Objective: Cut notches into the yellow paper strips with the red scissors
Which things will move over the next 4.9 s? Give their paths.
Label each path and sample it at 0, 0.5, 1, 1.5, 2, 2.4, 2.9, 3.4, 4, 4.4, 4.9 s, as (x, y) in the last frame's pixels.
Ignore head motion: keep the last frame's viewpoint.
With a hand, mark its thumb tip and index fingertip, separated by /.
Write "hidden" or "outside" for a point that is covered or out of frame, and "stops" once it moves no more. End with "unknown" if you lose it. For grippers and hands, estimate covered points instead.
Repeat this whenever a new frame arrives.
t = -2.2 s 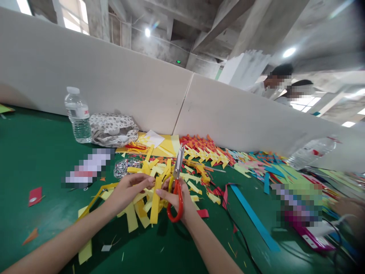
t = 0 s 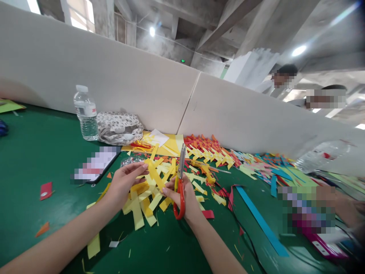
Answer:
red-handled scissors: (180, 181) (182, 182) (183, 181) (175, 186) (169, 191) (169, 191) (169, 190) (169, 190) (169, 190) (173, 189) (176, 185)
bright yellow paper strip: (156, 177) (157, 176) (158, 175) (154, 173) (155, 171) (156, 173) (157, 178) (158, 182) (158, 184) (160, 179) (156, 175)
left hand: (147, 166)/(146, 165) (148, 166)/(147, 165) (154, 173)/(153, 171) (152, 171)/(151, 170) (154, 171)/(153, 171) (154, 172)/(153, 172) (155, 175)/(154, 174) (156, 179)/(154, 177) (159, 180)/(157, 179) (161, 185)/(158, 184) (155, 176)/(152, 176)
right hand: (163, 189)/(175, 181) (163, 190)/(177, 181) (164, 188)/(176, 181) (166, 188)/(174, 179) (162, 198)/(170, 182) (163, 196)/(171, 188) (163, 196)/(173, 191) (162, 196)/(174, 191) (161, 197)/(173, 191) (163, 192)/(173, 190) (159, 194)/(171, 185)

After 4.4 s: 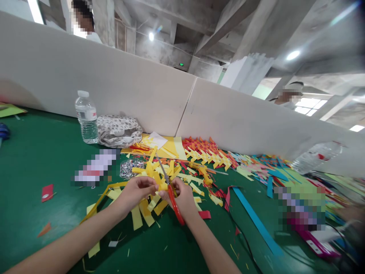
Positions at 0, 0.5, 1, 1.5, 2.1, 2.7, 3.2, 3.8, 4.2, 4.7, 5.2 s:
bright yellow paper strip: (158, 180) (154, 177) (156, 175) (155, 176) (145, 164) (145, 165) (146, 167) (149, 166) stops
left hand: (159, 186)/(156, 185) (153, 177)/(151, 178) (159, 183)/(156, 180) (160, 184)/(157, 185) (152, 175)/(149, 176) (154, 176)/(151, 177) (154, 178)/(151, 179) (156, 179)/(153, 181) stops
right hand: (161, 193)/(171, 191) (157, 195)/(169, 186) (160, 192)/(171, 184) (158, 193)/(170, 185) (160, 198)/(168, 183) (161, 198)/(167, 188) (160, 198)/(169, 190) (162, 199)/(168, 185) (161, 199)/(168, 187) (160, 199)/(170, 190) (160, 197)/(171, 191)

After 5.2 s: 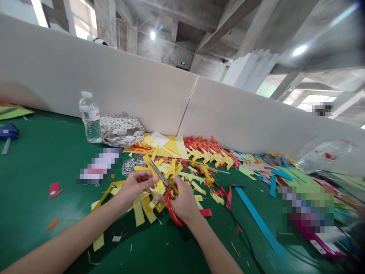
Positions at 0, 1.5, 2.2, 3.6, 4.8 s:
red-handled scissors: (168, 190) (173, 184) (181, 181) (169, 188) (168, 189)
bright yellow paper strip: (151, 166) (155, 180) (162, 167) (150, 156) (147, 157)
left hand: (159, 180)/(156, 181) (152, 171)/(152, 170) (162, 185)/(162, 185) (156, 173)/(153, 170) (155, 174)/(151, 171)
right hand: (161, 195)/(172, 189) (158, 195)/(169, 186) (164, 186)/(174, 180) (162, 194)/(171, 179) (161, 194)/(170, 189)

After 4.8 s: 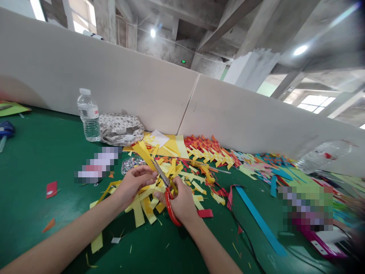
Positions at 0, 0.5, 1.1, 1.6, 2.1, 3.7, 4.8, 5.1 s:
red-handled scissors: (168, 189) (170, 188) (167, 190) (167, 190) (167, 190) hidden (196, 165) (183, 158)
bright yellow paper strip: (147, 157) (146, 158) (142, 165) (146, 156) (147, 155) hidden hidden hidden
left hand: (155, 174)/(151, 171) (154, 172)/(150, 170) (155, 173)/(153, 171) (154, 171)/(152, 171) (156, 170)/(154, 171) (169, 200)/(166, 202) (156, 177)/(149, 192) (154, 174)/(147, 189)
right hand: (162, 194)/(171, 189) (163, 192)/(171, 180) (159, 196)/(169, 184) (160, 195)/(169, 187) (160, 195)/(170, 189) unknown

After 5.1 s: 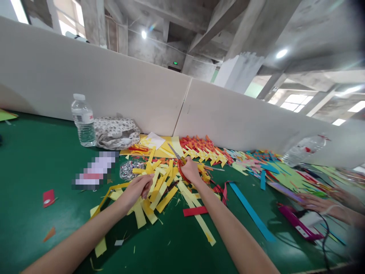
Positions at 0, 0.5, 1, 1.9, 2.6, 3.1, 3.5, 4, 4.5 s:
red-handled scissors: (180, 159) (193, 178) (201, 179) (179, 187) (193, 176) (197, 175) (194, 177) (191, 177) (187, 178)
pale yellow paper strip: hidden hidden hidden (163, 183) (169, 181) (170, 183) (170, 180) (170, 179) (166, 179)
left hand: (153, 176)/(148, 191) (153, 175)/(148, 192) (154, 176)/(148, 192) (163, 192)/(166, 175) (164, 196)/(166, 177) (161, 189)/(162, 181) (162, 197)/(160, 182) (164, 192)/(159, 180) (162, 187)/(157, 179)
right hand: (180, 165)/(183, 162) (191, 188)/(196, 182) (192, 181)/(199, 176) (164, 194)/(173, 184) (178, 178)/(182, 175) (182, 176)/(188, 173) (179, 178)/(185, 174) (176, 179)/(181, 175) (176, 177)/(179, 176)

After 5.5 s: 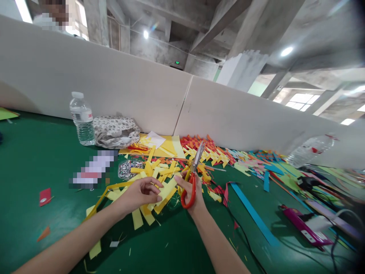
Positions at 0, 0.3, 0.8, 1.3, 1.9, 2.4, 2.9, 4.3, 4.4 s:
red-handled scissors: (192, 175) (194, 174) (175, 181) (177, 182) (174, 183) (169, 188) (166, 191) stops
pale yellow paper strip: (168, 189) (164, 182) (153, 174) (153, 172) (153, 173) (142, 162) (140, 162) (142, 162) (144, 164)
left hand: (162, 198)/(162, 188) (155, 184)/(156, 176) (150, 174)/(147, 167) (157, 182)/(156, 182) (157, 181)/(156, 183) (149, 172)/(149, 173) (149, 172)/(149, 172) (150, 173)/(148, 175) (151, 175)/(150, 177)
right hand: (176, 177)/(183, 174) (178, 176)/(185, 173) (160, 190)/(171, 182) (160, 190)/(172, 181) (159, 192)/(170, 182) (160, 192)/(169, 183) (158, 198)/(168, 184) (158, 197)/(169, 189) (158, 197)/(169, 188)

